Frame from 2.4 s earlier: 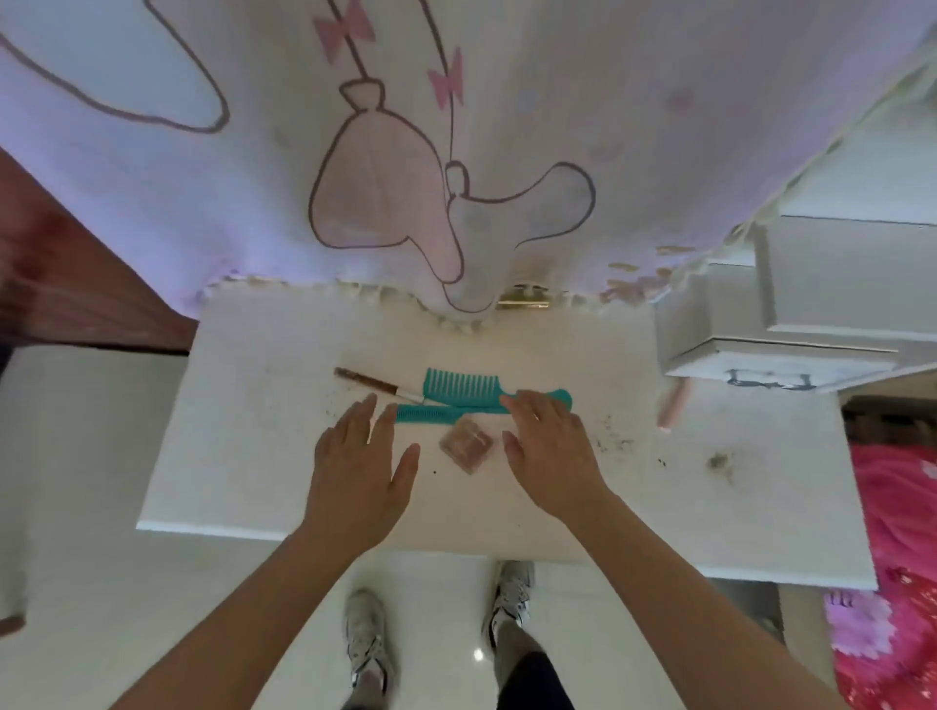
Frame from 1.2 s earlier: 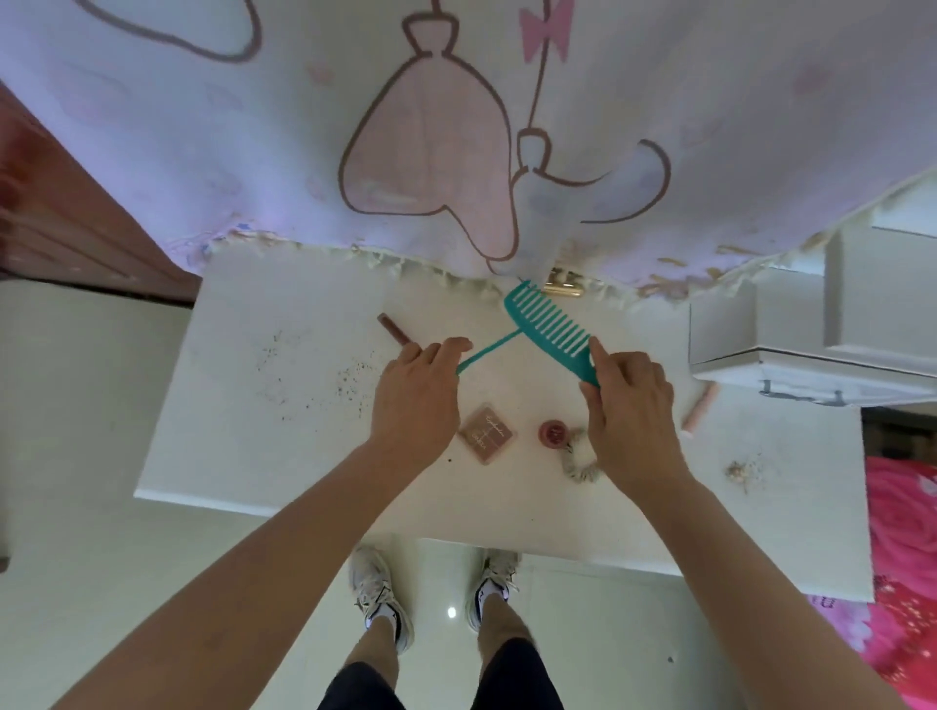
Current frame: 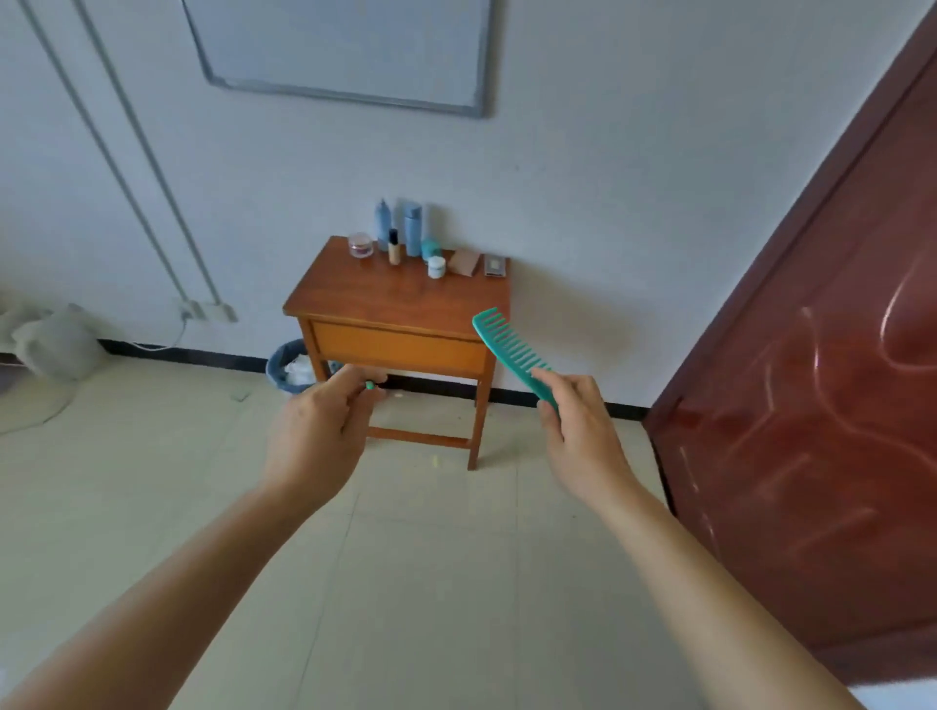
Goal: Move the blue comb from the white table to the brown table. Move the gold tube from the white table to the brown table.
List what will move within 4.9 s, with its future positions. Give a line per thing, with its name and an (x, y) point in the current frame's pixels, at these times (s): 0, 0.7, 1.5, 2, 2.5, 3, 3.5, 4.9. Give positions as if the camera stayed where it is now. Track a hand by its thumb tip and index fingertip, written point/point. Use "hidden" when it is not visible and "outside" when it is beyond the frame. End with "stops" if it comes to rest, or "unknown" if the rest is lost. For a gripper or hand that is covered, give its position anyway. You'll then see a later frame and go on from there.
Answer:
teal wide-tooth comb: (520, 360) (473, 251) (408, 281) stops
teal rat-tail comb: (369, 385) (374, 246) (367, 264) stops
left hand: (369, 390)/(380, 384) (379, 247)/(385, 245) (362, 268)/(366, 264) (367, 260)/(367, 261) (404, 98)/(405, 93) (547, 174)/(570, 159) (697, 496)/(795, 483) outside
right hand: (546, 405)/(534, 369) (476, 269)/(469, 253) (402, 278)/(401, 275) (399, 269)/(406, 265) (454, 145)/(470, 126) (561, 245)/(607, 233) (629, 707)/outside unknown

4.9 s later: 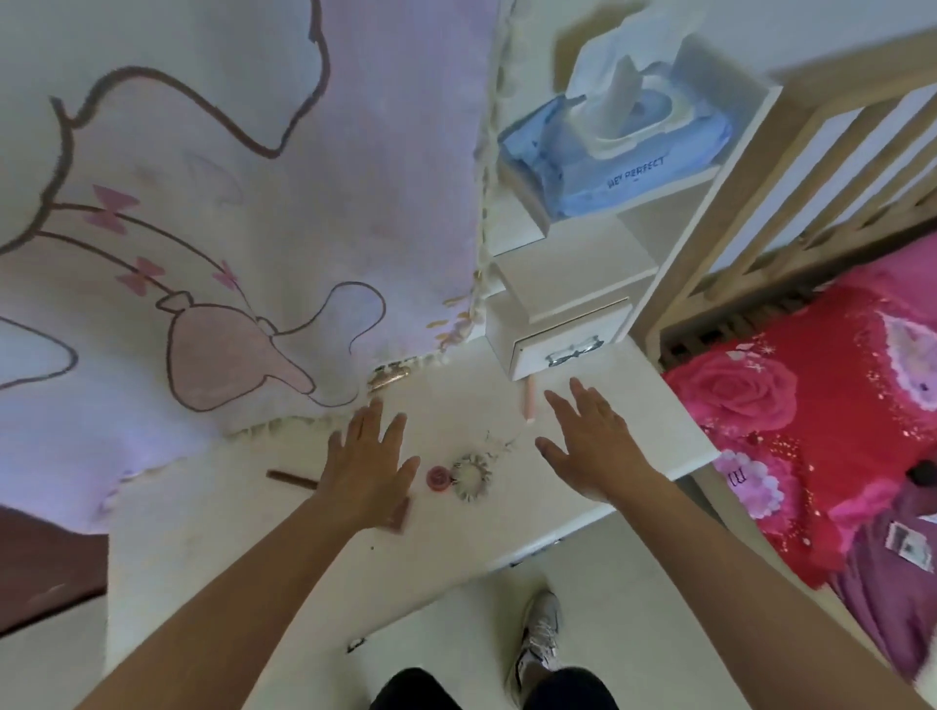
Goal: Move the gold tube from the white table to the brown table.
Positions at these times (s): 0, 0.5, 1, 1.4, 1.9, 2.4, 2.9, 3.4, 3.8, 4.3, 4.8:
gold tube: (389, 379) (389, 379) (418, 390) (415, 384) (98, 578) hidden hidden hidden hidden hidden hidden
pale pink tube: (529, 398) (529, 398) (517, 402) (437, 418) (202, 463) hidden hidden hidden hidden hidden hidden
left hand: (414, 449)/(399, 404) (430, 409)/(406, 376) (414, 414)/(417, 400) (395, 411)/(403, 371) outside/(58, 598) unknown
right hand: (540, 434)/(553, 385) (501, 423)/(510, 384) (521, 432)/(504, 414) (505, 402)/(474, 363) (235, 458)/(185, 450) unknown

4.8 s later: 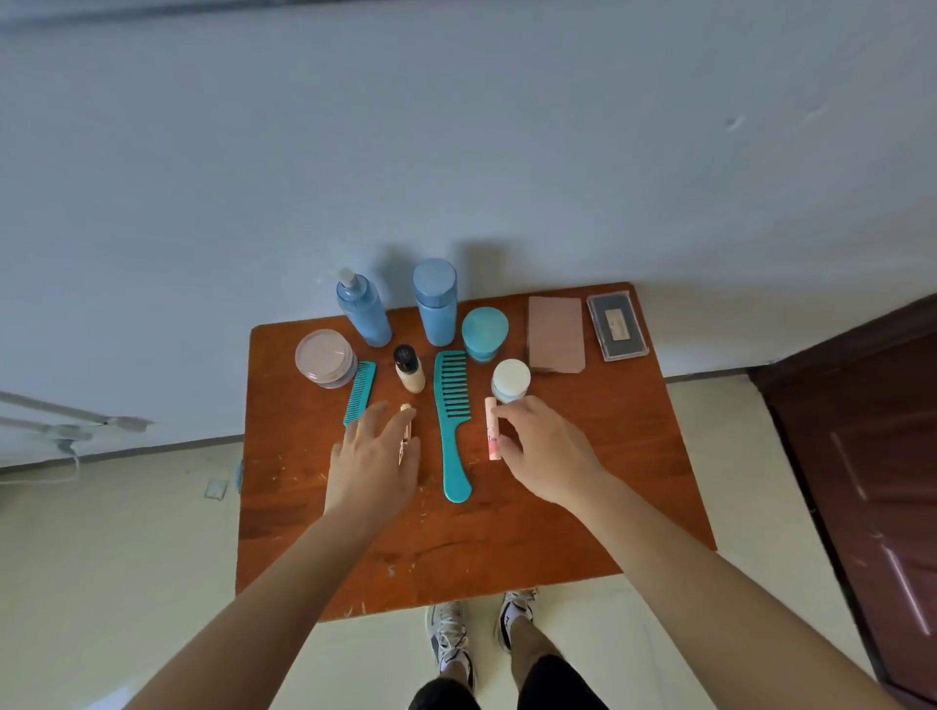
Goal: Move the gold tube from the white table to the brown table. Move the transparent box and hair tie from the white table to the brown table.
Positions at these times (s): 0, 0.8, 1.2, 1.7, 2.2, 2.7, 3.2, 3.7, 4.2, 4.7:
left hand: (419, 435)/(410, 404) outside unknown
right hand: (493, 436)/(493, 403) outside unknown

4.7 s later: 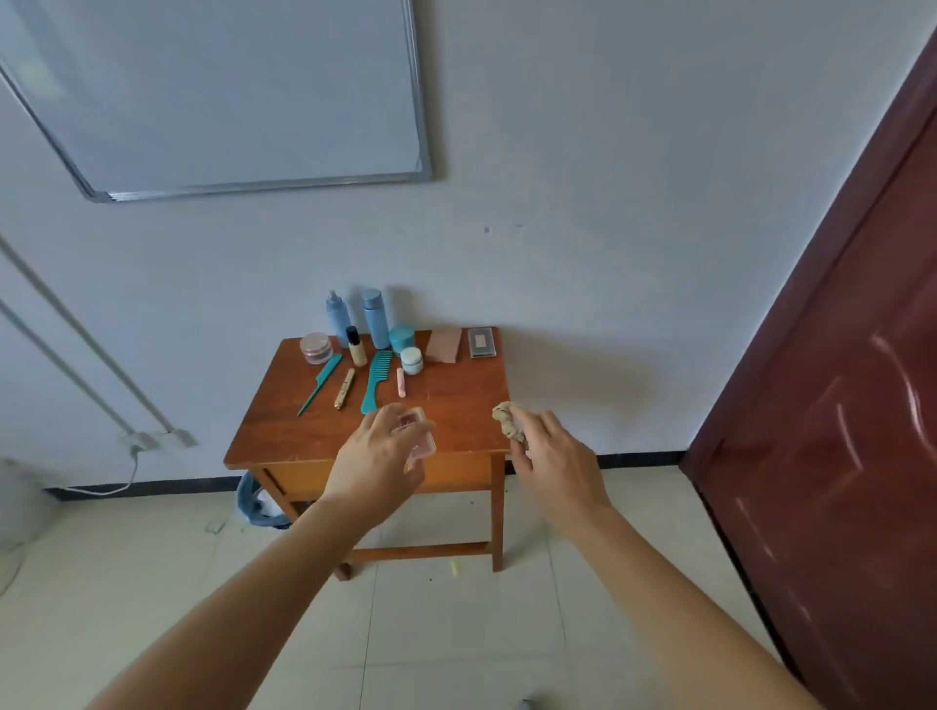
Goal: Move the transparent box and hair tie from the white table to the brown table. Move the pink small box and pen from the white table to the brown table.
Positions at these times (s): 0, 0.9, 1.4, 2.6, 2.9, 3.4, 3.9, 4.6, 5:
transparent square box: (416, 438) (298, 368) (299, 383) hidden hidden hidden hidden hidden hidden
cream scrunchie hair tie: (508, 420) (381, 364) (389, 387) hidden hidden hidden hidden hidden hidden
left hand: (423, 466)/(434, 419) (304, 385)/(310, 357) (302, 413)/(311, 380) outside outside unknown
right hand: (515, 442)/(512, 407) (369, 372)/(375, 359) (361, 407)/(375, 393) unknown

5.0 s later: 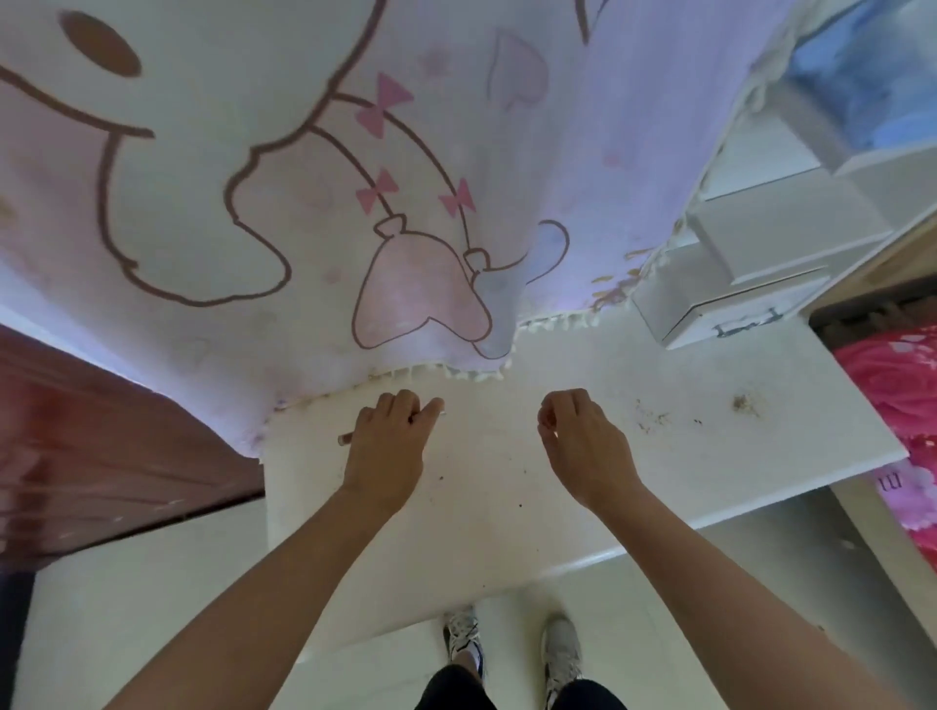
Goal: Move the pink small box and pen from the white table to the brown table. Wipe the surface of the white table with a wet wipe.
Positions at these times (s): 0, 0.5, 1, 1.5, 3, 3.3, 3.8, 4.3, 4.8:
small round pink box: (548, 420) (275, 580) hidden hidden outside outside outside outside hidden
brown and white pen: (389, 426) outside hidden hidden hidden hidden hidden hidden hidden
left hand: (393, 443)/(425, 409) outside unknown
right hand: (549, 423)/(551, 415) (278, 600)/(269, 551) unknown

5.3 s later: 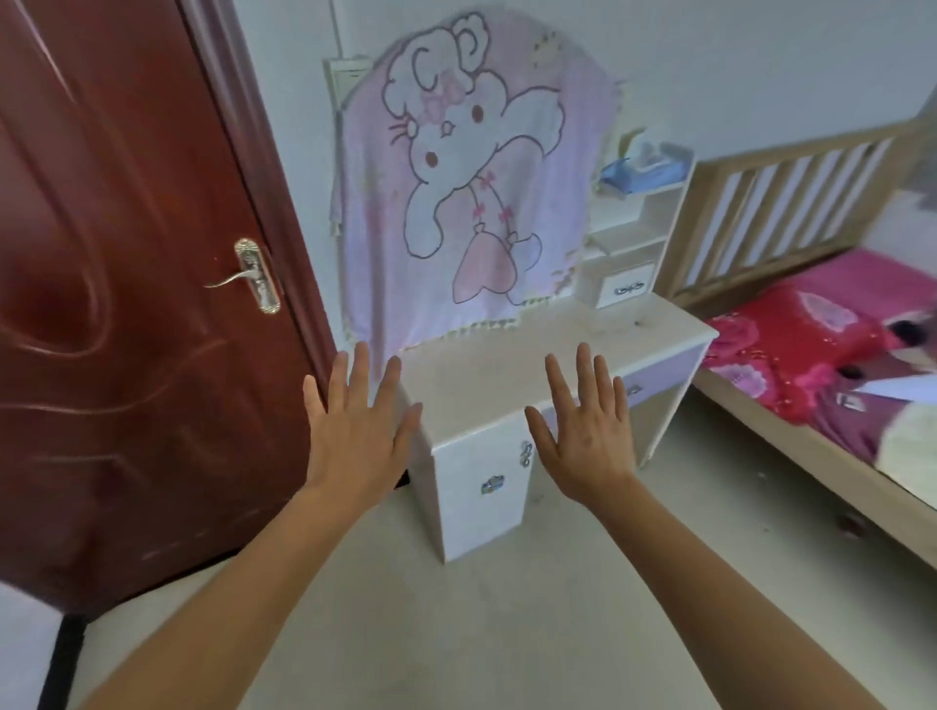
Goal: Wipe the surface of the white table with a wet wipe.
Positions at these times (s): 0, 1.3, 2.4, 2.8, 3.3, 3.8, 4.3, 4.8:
white wet wipe: hidden (661, 139) (652, 156) (654, 153) (654, 153) (651, 152) (646, 153) (672, 124)
left hand: (411, 409)/(389, 367) (651, 182)/(634, 171) (656, 175)/(650, 154) (649, 162)/(625, 167) (637, 155)/(636, 161) (634, 154)/(631, 161) (629, 155)/(627, 162) (628, 163)/(627, 170)
right hand: (536, 409)/(559, 359) (703, 189)/(713, 175) (648, 162)/(640, 168) (660, 157)/(646, 153) (658, 163)/(642, 160) (646, 159)/(655, 165) (646, 157)/(644, 160) (685, 101)/(679, 109)

